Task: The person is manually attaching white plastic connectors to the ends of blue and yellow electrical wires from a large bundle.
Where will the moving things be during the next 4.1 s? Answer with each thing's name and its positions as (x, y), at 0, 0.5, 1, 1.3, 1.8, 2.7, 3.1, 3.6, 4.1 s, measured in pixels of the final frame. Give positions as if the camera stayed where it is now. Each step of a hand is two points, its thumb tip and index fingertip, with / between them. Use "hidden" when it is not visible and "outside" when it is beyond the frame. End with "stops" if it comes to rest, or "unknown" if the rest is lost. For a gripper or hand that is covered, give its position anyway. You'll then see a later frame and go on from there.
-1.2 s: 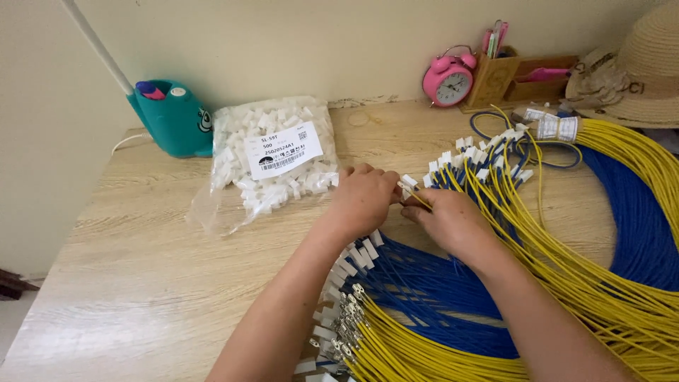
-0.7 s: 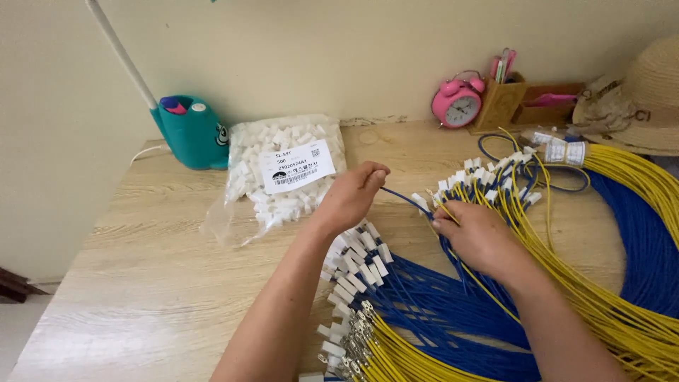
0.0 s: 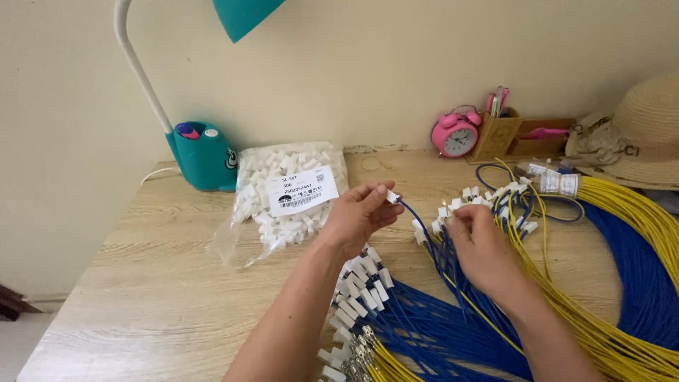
blue wire with white connector: (416, 218) (426, 220) (429, 226) (431, 228) (431, 229) (434, 220) (435, 218) (434, 220) (447, 212)
yellow wire with metal terminal: (452, 223) (432, 225) (432, 223) (433, 221) (430, 221) (438, 222) (437, 221) (437, 222) (450, 214)
left hand: (385, 187)/(392, 184) (398, 190)/(408, 191) (401, 191)/(411, 193) (404, 192)/(414, 194) (404, 193)/(415, 196) (421, 201)/(428, 200) (429, 202)/(432, 201) (429, 205)/(434, 203) (432, 198)/(428, 183)
right hand: (451, 216)/(458, 217) (443, 221)/(433, 228) (441, 223)/(436, 236) (441, 225)/(440, 233) (442, 225)/(440, 230) (445, 226)/(446, 231) (439, 229)/(446, 228) (437, 229)/(444, 228) (450, 218)/(455, 218)

